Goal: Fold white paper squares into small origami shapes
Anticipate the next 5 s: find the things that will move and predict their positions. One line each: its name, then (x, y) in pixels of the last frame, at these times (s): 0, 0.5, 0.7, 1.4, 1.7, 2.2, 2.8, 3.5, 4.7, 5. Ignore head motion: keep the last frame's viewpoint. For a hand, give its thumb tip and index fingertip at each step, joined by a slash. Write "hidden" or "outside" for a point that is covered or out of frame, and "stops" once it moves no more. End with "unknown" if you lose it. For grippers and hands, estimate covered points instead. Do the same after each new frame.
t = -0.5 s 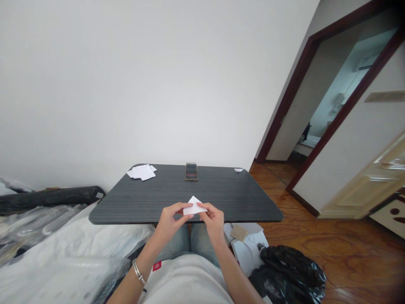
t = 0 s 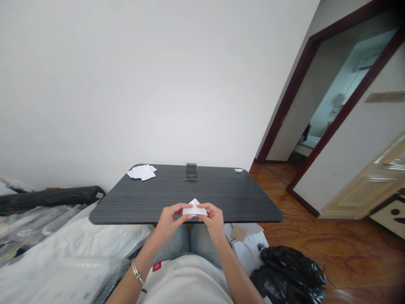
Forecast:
left hand: (191, 216)/(193, 208) (189, 217)/(194, 212) (190, 217)/(195, 212) (189, 213)/(188, 218) (189, 210)/(182, 216) (187, 207)/(183, 207) (192, 212)/(188, 200) (186, 207)/(187, 201) (184, 208)/(185, 207) (182, 208)/(184, 207)
right hand: (196, 214)/(197, 208) (194, 219)/(194, 213) (195, 218)/(195, 213) (198, 214)/(199, 216) (199, 210)/(201, 214) (199, 208)/(205, 212) (196, 211)/(202, 206) (202, 208)/(203, 204) stops

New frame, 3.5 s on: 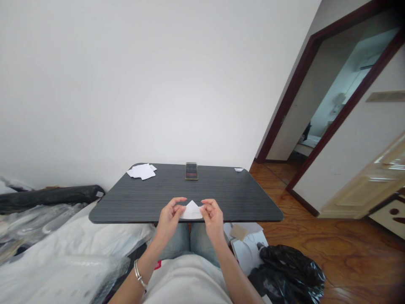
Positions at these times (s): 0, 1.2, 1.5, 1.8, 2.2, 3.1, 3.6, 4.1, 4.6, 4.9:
left hand: (186, 207)/(187, 200) (184, 208)/(184, 207) (182, 208)/(184, 207) (182, 208)/(185, 207) (183, 211)/(185, 208) (184, 209)/(183, 212) (186, 210)/(184, 212) (186, 211)/(185, 212) (184, 210)/(185, 208) (186, 210)/(185, 209)
right hand: (201, 207)/(203, 204) (201, 207)/(200, 207) (202, 208)/(201, 206) (203, 209)/(202, 207) (203, 209)/(202, 207) (201, 210)/(201, 213) (198, 212)/(199, 214) (198, 211)/(203, 209) stops

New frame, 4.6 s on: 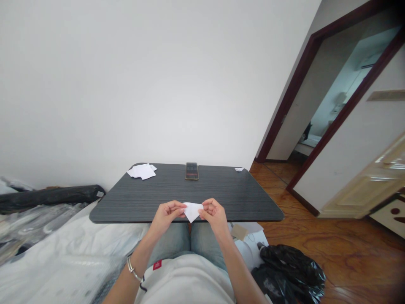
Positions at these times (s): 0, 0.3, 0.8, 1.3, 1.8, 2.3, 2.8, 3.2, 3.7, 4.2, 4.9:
left hand: (185, 210)/(186, 208) (186, 210)/(186, 208) (186, 208)/(183, 203) (188, 210)/(184, 204) (189, 209)/(187, 204) (185, 204)/(186, 199) (190, 211)/(188, 205) (185, 204)/(187, 203) (189, 209)/(190, 207) (188, 211)/(188, 209) (185, 212)/(184, 215)
right hand: (198, 210)/(203, 206) (199, 210)/(203, 206) (197, 209)/(198, 210) (197, 209)/(199, 213) (196, 209)/(198, 214) (200, 207)/(198, 212) (194, 211)/(197, 215) (199, 206)/(196, 213) (199, 207)/(198, 211) (196, 212)/(196, 210) (199, 214)/(198, 213)

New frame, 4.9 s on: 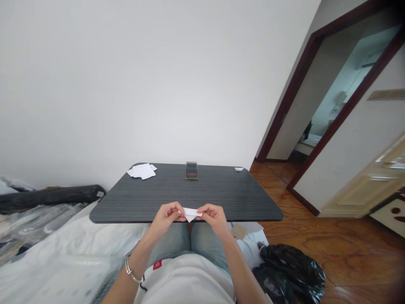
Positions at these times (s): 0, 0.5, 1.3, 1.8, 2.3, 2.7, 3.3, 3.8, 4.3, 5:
left hand: (185, 212)/(184, 215) (189, 210)/(190, 212) (191, 212)/(192, 215) (192, 211)/(192, 216) (188, 210)/(189, 215) (190, 212)/(191, 215) (187, 210)/(188, 214) (186, 207)/(186, 212) (190, 213)/(191, 217) (190, 214)/(191, 218)

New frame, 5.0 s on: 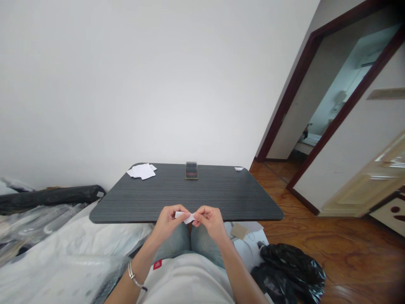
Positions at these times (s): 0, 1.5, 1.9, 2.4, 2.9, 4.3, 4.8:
folded white origami paper: (188, 217) (190, 213) (191, 208) (191, 207) (188, 210) stops
left hand: (189, 214)/(190, 219) (184, 208)/(187, 208) (186, 210)/(185, 213) (188, 210)/(181, 212) (190, 210)/(187, 216) stops
right hand: (193, 215)/(194, 218) (198, 214)/(195, 211) (198, 210)/(198, 213) (198, 209)/(201, 212) (195, 212)/(198, 214) (194, 214)/(194, 216) (193, 218)/(196, 219)

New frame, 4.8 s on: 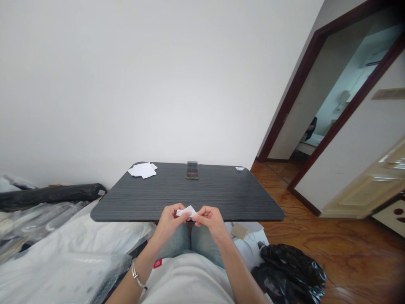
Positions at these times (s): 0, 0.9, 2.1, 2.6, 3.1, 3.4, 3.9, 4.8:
left hand: (191, 213)/(187, 218) (191, 213)/(187, 218) (186, 208)/(186, 212) (187, 211)/(186, 213) (189, 212)/(187, 209) (189, 214)/(188, 212) (189, 213)/(189, 212) (186, 208)/(181, 214)
right hand: (193, 217)/(196, 218) (195, 212)/(195, 216) (198, 208)/(200, 213) (198, 209)/(200, 213) (197, 210)/(198, 213) (197, 211)/(198, 214) (197, 210)/(198, 214) (199, 207)/(199, 215)

